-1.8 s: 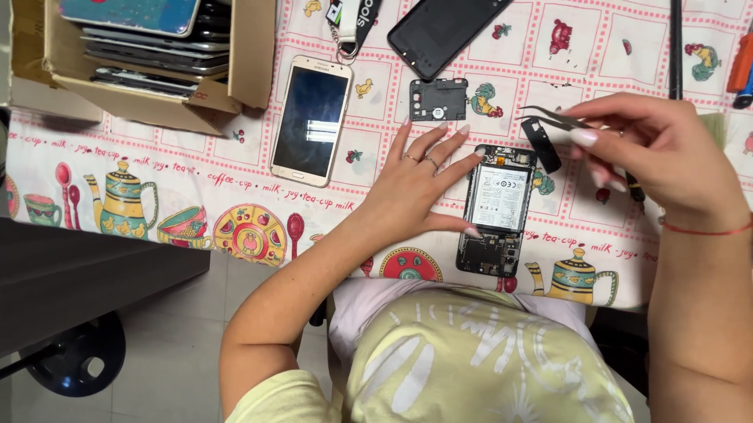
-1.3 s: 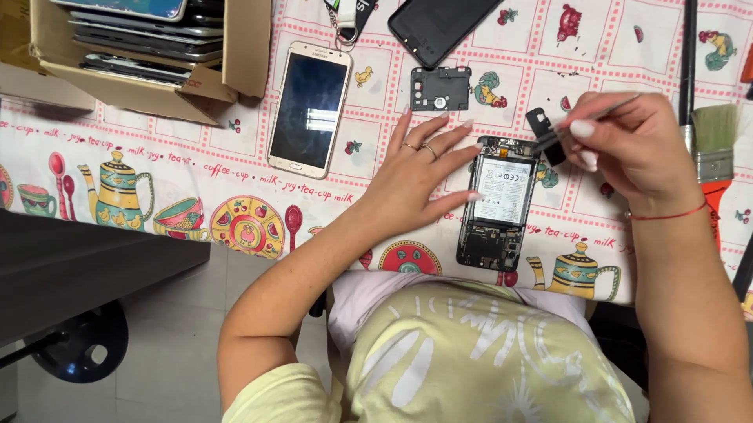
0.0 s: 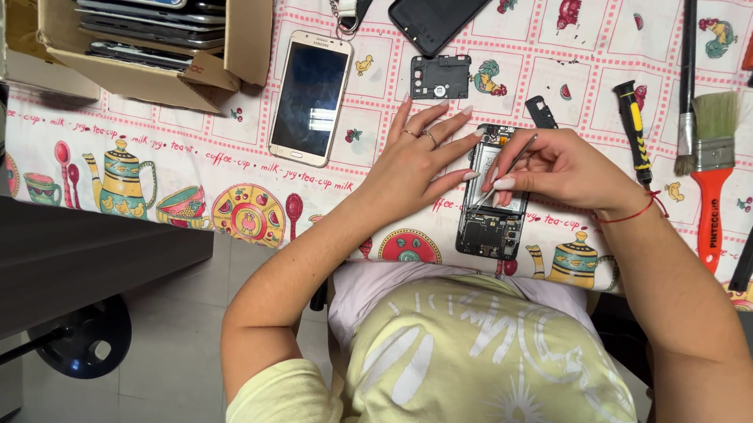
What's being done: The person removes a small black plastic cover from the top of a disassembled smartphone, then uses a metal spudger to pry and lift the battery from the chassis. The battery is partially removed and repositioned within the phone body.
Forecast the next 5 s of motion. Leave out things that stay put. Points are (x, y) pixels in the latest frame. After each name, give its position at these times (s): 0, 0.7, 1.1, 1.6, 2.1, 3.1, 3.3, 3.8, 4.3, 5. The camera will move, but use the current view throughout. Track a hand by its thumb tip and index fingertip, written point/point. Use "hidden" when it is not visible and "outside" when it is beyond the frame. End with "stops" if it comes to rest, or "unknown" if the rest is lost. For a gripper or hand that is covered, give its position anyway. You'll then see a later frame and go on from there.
metal tweezers: (508, 169) (505, 169) (506, 167) (511, 158) (513, 150) (512, 147) (517, 144) (525, 133) (536, 150) (697, 201)
left hand: (467, 176)/(479, 138) (466, 176)/(478, 139) (449, 165)/(478, 142) (466, 218)/(456, 185) (472, 212)/(455, 191) (467, 216)/(458, 193) (471, 211)/(459, 193) (469, 205)/(461, 186) (453, 186)/(458, 180) (498, 259)/(550, 212)
right hand: (505, 183)/(503, 175) (496, 182)/(497, 175) (497, 179)/(499, 172) (503, 171)/(507, 163) (503, 161)/(506, 152) (504, 156)/(512, 149) (509, 151)/(517, 144) (518, 141)/(524, 135) (522, 143)/(514, 153) (697, 187)/(687, 186)

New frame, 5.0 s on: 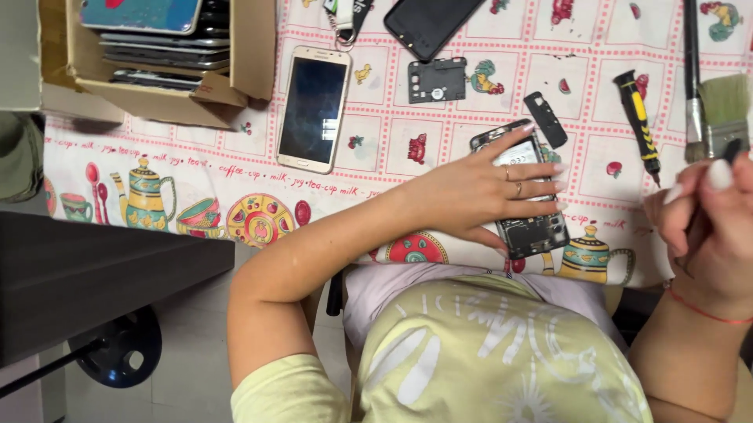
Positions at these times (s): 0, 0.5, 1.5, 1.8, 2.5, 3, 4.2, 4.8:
metal tweezers: (713, 188) (630, 217) hidden hidden hidden hidden (569, 278) hidden
left hand: (508, 257)/(559, 207) (549, 216)/(549, 166) (533, 210)/(532, 213) (536, 208)/(532, 211) (538, 210)/(534, 211) (538, 210)/(527, 209) (533, 222)/(548, 213) (525, 214)/(538, 210)
right hand: (712, 174)/(701, 173) (599, 221)/(596, 215) (576, 232)/(566, 219) (587, 240)/(573, 223) (584, 239)/(570, 225) (587, 243)/(561, 228) (579, 239)/(567, 219) (586, 237)/(573, 222)

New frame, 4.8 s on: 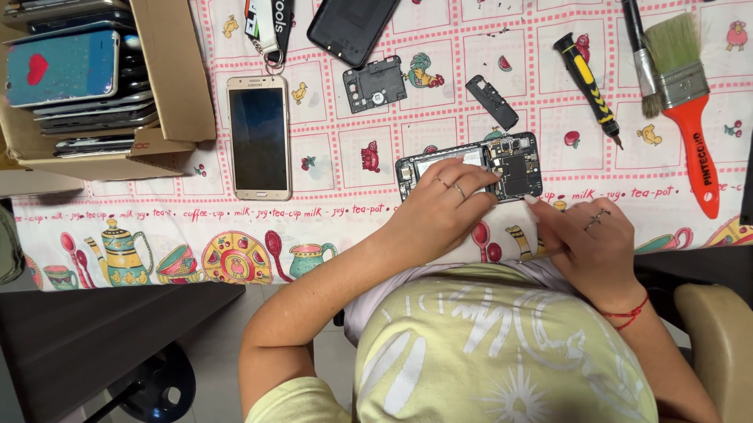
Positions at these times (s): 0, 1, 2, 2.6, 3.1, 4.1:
metal tweezers: hidden hidden (536, 260) (531, 263) (528, 265) (501, 259)
left hand: (479, 206)/(490, 200) (489, 204)/(498, 199) (487, 222)/(499, 204) (485, 227)/(494, 206) (474, 227)/(479, 214) (414, 221)/(421, 174)
right hand: (548, 216)/(532, 203) (556, 215)/(527, 205) (519, 230)/(524, 203) (523, 230)/(511, 208) (514, 231)/(493, 210) (484, 232)/(458, 214)

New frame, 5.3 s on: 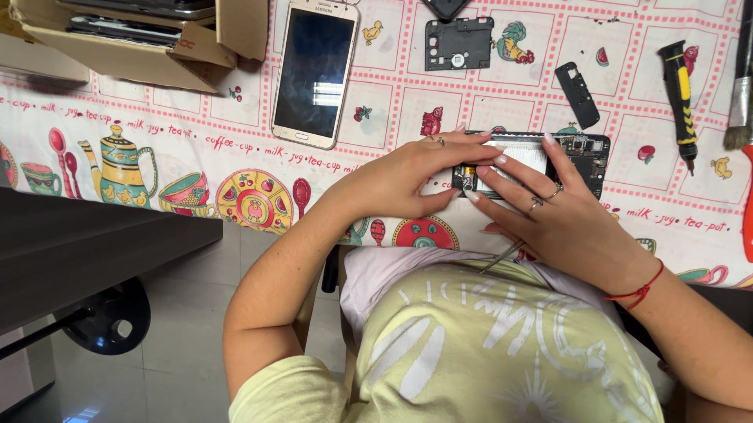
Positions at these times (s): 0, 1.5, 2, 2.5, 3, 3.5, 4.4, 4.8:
metal tweezers: (502, 255) (486, 262) (487, 262) (488, 263) (488, 264) (488, 264) hidden hidden
left hand: (453, 193)/(496, 155) (470, 174)/(505, 136) (455, 165)/(492, 144) (441, 207)/(462, 182) (458, 216)/(472, 186) (465, 217)/(475, 187) (467, 218)/(477, 194) (465, 220)/(474, 199)
right hand: (492, 220)/(474, 199) (476, 223)/(475, 200) (482, 223)/(476, 201) (481, 222)/(475, 202) (477, 223)/(478, 203) (483, 218)/(480, 204) (490, 225)/(480, 203) (500, 226)/(480, 203)

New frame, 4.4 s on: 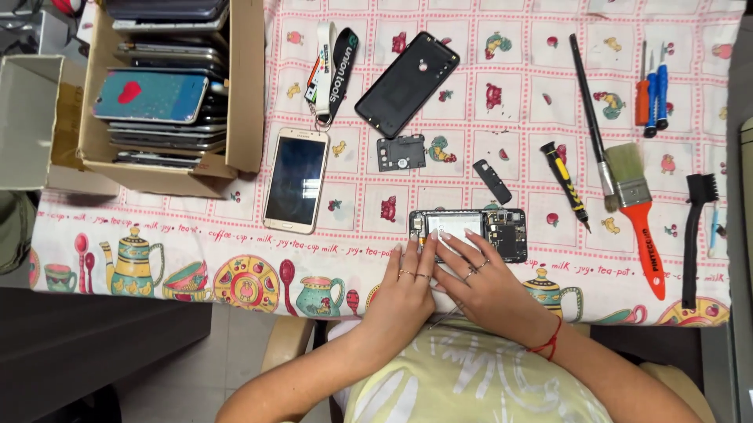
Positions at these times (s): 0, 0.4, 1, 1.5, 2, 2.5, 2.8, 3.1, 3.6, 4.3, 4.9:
left hand: (424, 281)/(430, 260) (423, 282)/(429, 265) (420, 283)/(426, 263) (410, 266)/(422, 241) (411, 259)/(417, 246) (417, 264)/(428, 237) (418, 260)/(427, 237) (418, 258)/(426, 238) (416, 249)/(424, 230) (403, 237)/(402, 237) (406, 238)/(403, 237)
right hand: (440, 283)/(430, 266) (450, 285)/(431, 267) (447, 283)/(431, 266) (446, 277)/(428, 252) (453, 274)/(428, 247) (453, 271)/(429, 248) (454, 269)/(428, 247) (455, 267)/(428, 247) (458, 268)/(428, 248) stops

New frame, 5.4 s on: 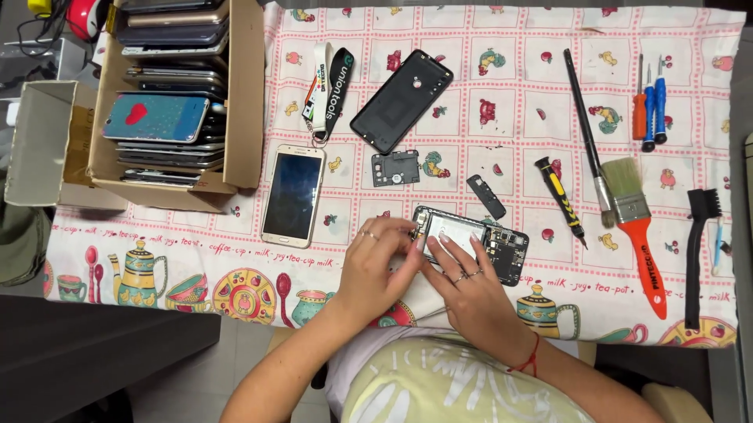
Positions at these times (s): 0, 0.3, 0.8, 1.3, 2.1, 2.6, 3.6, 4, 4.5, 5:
small narrow black plastic cover: (486, 196) (486, 196) (486, 196) (486, 196) (498, 208) (478, 182) (415, 229) stops
left hand: (416, 242)/(407, 253) (438, 213)/(451, 196) (457, 216)/(450, 197) (465, 356)/(503, 333) (489, 218)/(507, 199) (465, 190)/(469, 180) (407, 229)/(417, 202) (405, 234)/(415, 202) (406, 259)/(416, 208) (406, 260)/(419, 206)
right hand: (453, 291)/(419, 259) (456, 292)/(421, 265) (454, 289)/(425, 267) (418, 311)/(410, 263) (444, 281)/(419, 263) (443, 280)/(416, 259) (444, 275)/(414, 260) (439, 278)/(413, 261) stops

